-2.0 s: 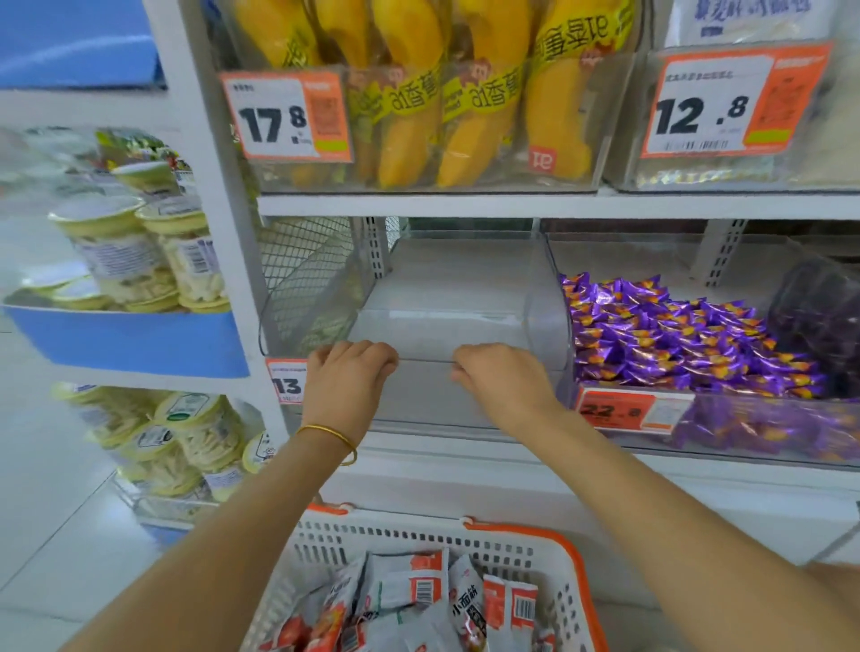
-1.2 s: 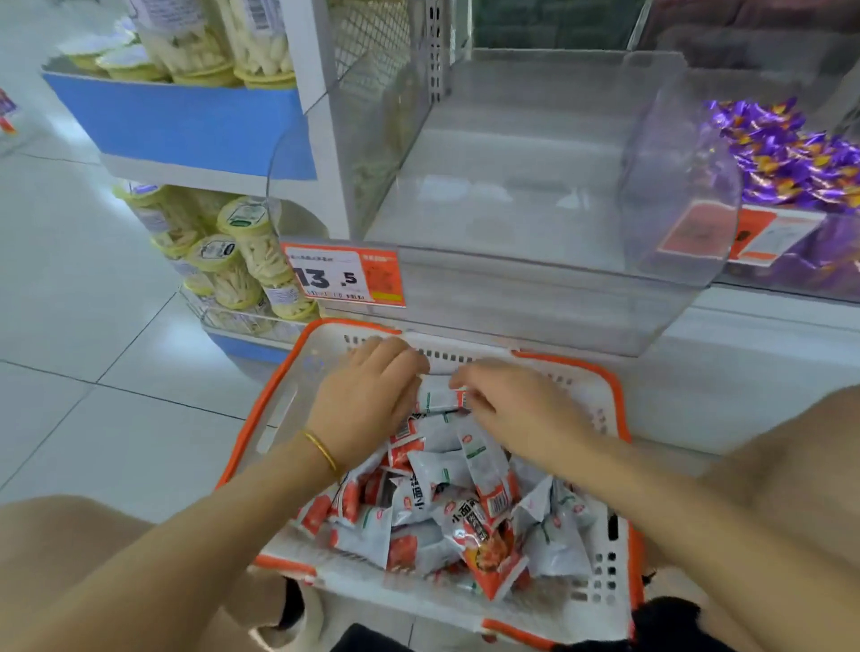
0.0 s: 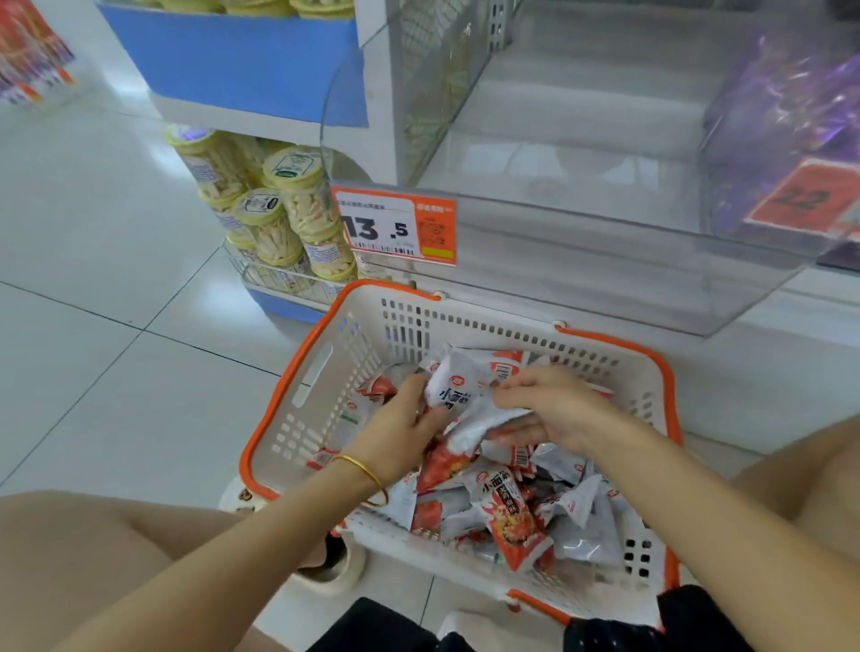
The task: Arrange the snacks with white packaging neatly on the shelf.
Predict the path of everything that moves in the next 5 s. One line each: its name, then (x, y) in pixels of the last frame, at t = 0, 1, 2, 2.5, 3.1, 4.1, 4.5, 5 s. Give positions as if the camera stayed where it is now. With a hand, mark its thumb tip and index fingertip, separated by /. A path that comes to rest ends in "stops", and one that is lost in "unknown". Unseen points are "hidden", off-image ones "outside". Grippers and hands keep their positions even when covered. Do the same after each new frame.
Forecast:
white and orange snack packet: (446, 419) (409, 398) (524, 84) (467, 5) outside stops
white and orange snack packet: (486, 417) (474, 398) (567, 23) (464, 97) (459, 77) (459, 94) stops
left hand: (448, 403)/(441, 388) (442, 395)/(414, 377) outside (389, 55)/outside (386, 64)/(404, 10) (368, 269)/(390, 265) (398, 373)/(418, 358) (394, 392)/(392, 379)
right hand: (490, 401)/(486, 401) (484, 409)/(468, 401) (531, 37)/(524, 51) (432, 92)/(471, 98) (425, 137)/(480, 96) (452, 295)/(443, 284) (464, 419)/(480, 396) (461, 411)/(437, 376)

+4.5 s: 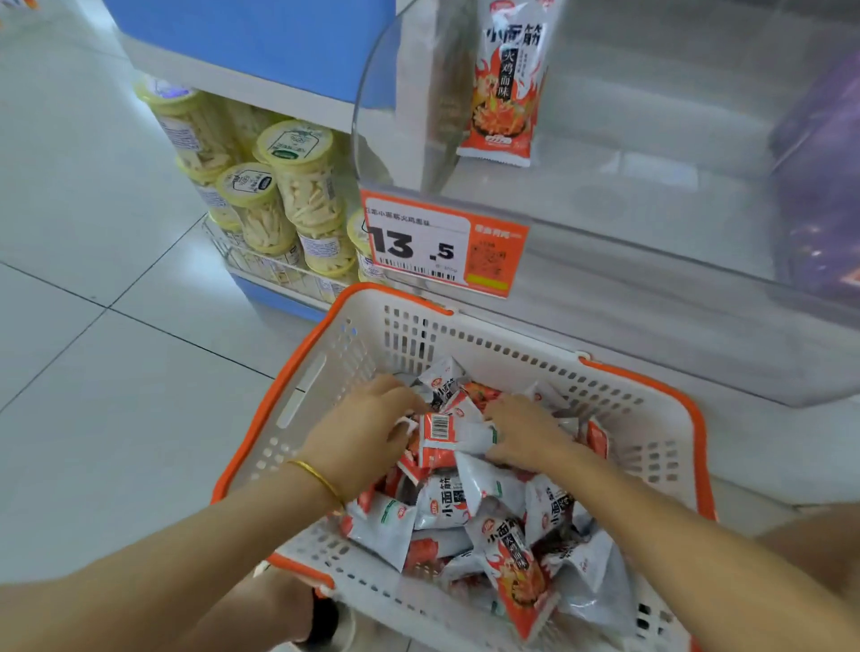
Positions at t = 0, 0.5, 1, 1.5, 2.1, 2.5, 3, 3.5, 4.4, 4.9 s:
white and orange snack packet: (410, 444) (396, 415) (423, 405) (384, 440) (381, 435) (460, 471) (394, 414) (413, 411) (486, 524) outside
white and orange snack packet: (454, 433) (438, 438) (484, 439) (444, 460) (489, 493) (483, 478) (413, 442) (439, 448) (485, 463) outside
white and orange snack packet: hidden hidden hidden hidden hidden hidden (455, 487) (545, 496) (534, 487) outside
left hand: (406, 411)/(430, 393) (396, 421)/(394, 404) (410, 416)/(413, 401) (384, 432)/(376, 415) (394, 406)/(383, 410) (489, 418)/(513, 452) (435, 425)/(421, 419) (461, 429)/(419, 414) (580, 510)/(507, 420) outside
right hand: (470, 453)/(488, 426) (466, 441)/(440, 397) (506, 424)/(481, 422) (459, 499)/(481, 488) (546, 453)/(520, 448) (537, 430)/(532, 412) (484, 497)/(476, 449) (562, 435)/(527, 442) (574, 375)/(521, 384) outside

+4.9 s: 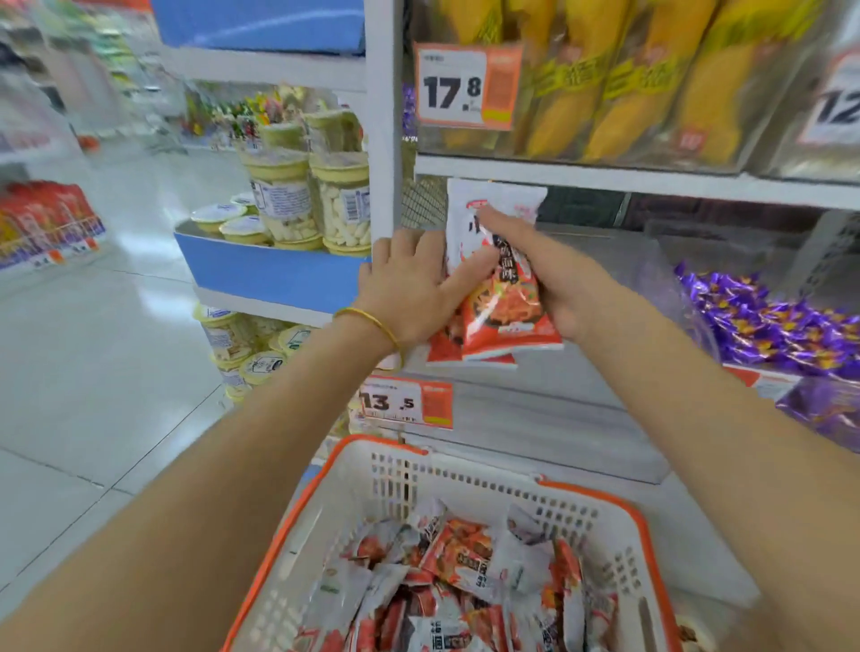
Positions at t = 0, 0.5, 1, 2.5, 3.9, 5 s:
white and orange snack packet: (454, 276) (425, 258) (438, 260) (438, 260) hidden hidden
white and orange snack packet: (470, 269) (427, 276) (432, 292) (458, 286) hidden hidden
white and orange snack packet: (505, 276) (424, 330) (422, 338) (429, 323) (427, 317) (427, 317)
white and orange snack packet: hidden hidden hidden hidden (475, 534) (391, 558)
left hand: (494, 254)/(445, 259) (399, 290)/(385, 263) (396, 288)/(384, 261) (415, 266)/(426, 253) (495, 581)/(460, 509) (407, 535)/(401, 543)
right hand: (472, 217)/(452, 246) (402, 287)/(435, 266) (388, 351)/(434, 300) (408, 358)/(440, 326) (477, 500)/(493, 513) (474, 574)/(485, 574)

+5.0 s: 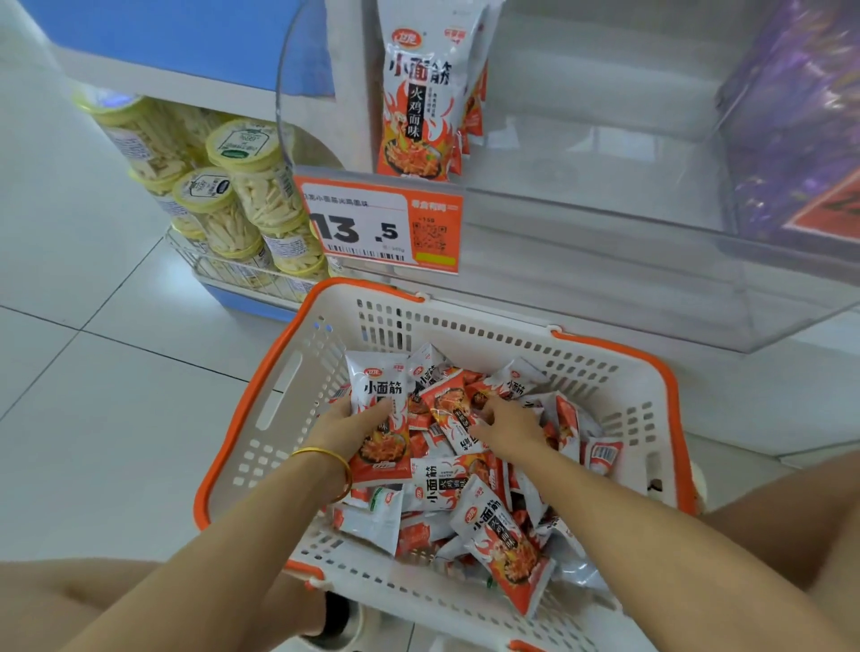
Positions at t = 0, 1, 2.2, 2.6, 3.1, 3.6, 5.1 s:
white and orange snack packet: (379, 417) (416, 443) (370, 402) (341, 386) (394, 407) (407, 365) hidden
white and orange snack packet: (454, 410) (488, 477) (414, 422) (386, 410) (414, 432) (437, 366) hidden
white and orange snack packet: (450, 480) (450, 480) (450, 480) (434, 465) (475, 441) (495, 452) (382, 133)
left hand: (397, 394)/(392, 400) (419, 446)/(429, 432) (416, 397)/(406, 403) (386, 408)/(385, 398) (434, 409)/(420, 388) (504, 487)/(472, 315) (282, 50)/outside
right hand: (472, 423)/(484, 424) (484, 397)/(497, 391) (421, 409)/(419, 409) (436, 470)/(441, 455) (466, 384)/(456, 381) (483, 436)/(436, 326) (407, 151)/(453, 80)

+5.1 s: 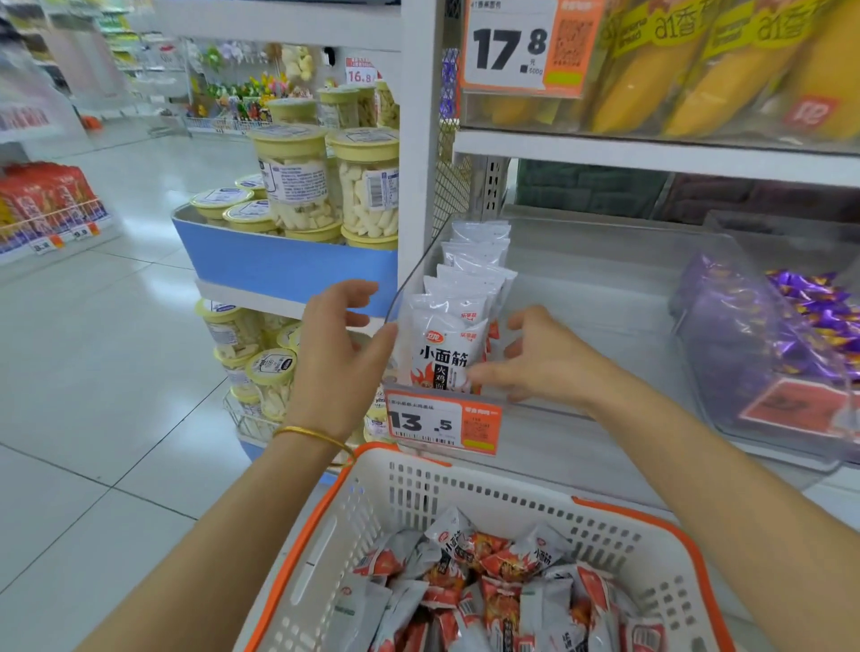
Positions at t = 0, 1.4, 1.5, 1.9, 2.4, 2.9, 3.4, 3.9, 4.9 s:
white and orange snack packet: hidden (398, 577) (403, 579) (450, 593) (466, 592) (465, 532) (470, 551) (505, 491) (450, 322)
white and orange snack packet: hidden (439, 541) (446, 541) (476, 552) (558, 613) (508, 602) (510, 600) (538, 522) (444, 331)
left hand: (388, 319)/(378, 283) (392, 566)/(405, 550) (395, 565)/(407, 553) (454, 545)/(467, 568) (476, 613)/(480, 549) (495, 536)/(493, 505) (479, 514)/(463, 487) (515, 414)/(510, 400) (425, 286)/(437, 254)
right hand: (462, 374)/(490, 330) (447, 560)/(444, 541) (458, 554)/(455, 551) (480, 598)/(465, 577) (541, 580)/(536, 525) (511, 589)/(515, 509) (506, 605)/(505, 561) (495, 528)/(501, 421) (471, 335)/(473, 308)

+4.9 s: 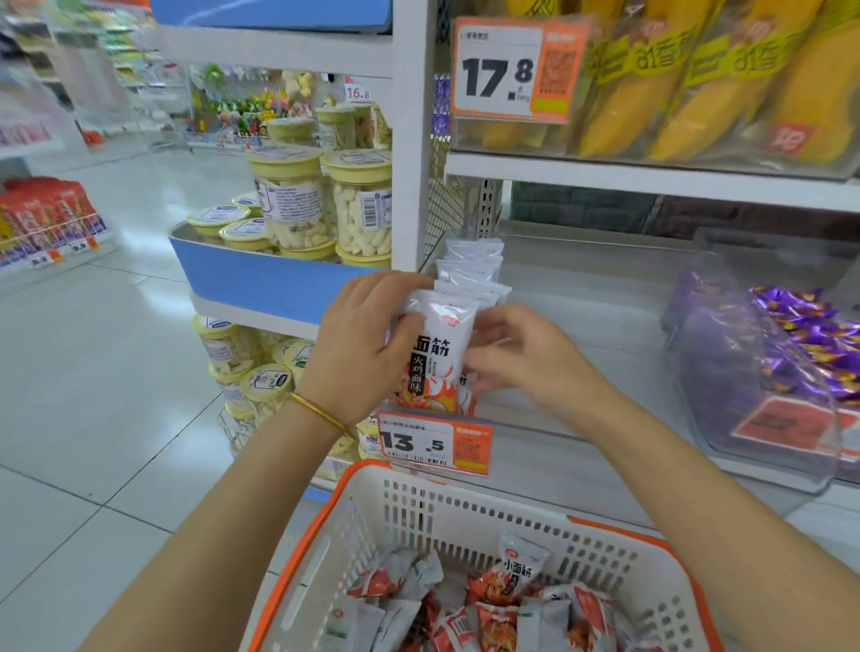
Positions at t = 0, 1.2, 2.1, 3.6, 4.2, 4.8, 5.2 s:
white and orange snack packet: (433, 355) (452, 377) (439, 391) stops
white and orange snack packet: hidden hidden hidden (539, 635) outside outside outside
white and orange snack packet: hidden hidden hidden (600, 617) (516, 612) (457, 600) (510, 610)
white and orange snack packet: hidden hidden hidden hidden hidden (542, 610) (595, 641)
left hand: (415, 308)/(428, 276) (451, 341)/(449, 306) (450, 354)/(441, 301) (513, 595)/(508, 603) (515, 591)/(504, 570) (454, 579)/(444, 550) (515, 579)/(514, 547)
right hand: (462, 356)/(463, 329) (472, 403)/(452, 401) (475, 319)/(479, 301) (588, 603)/(605, 559) (530, 579)/(516, 565) (539, 616)/(525, 591) (576, 588)/(568, 573)

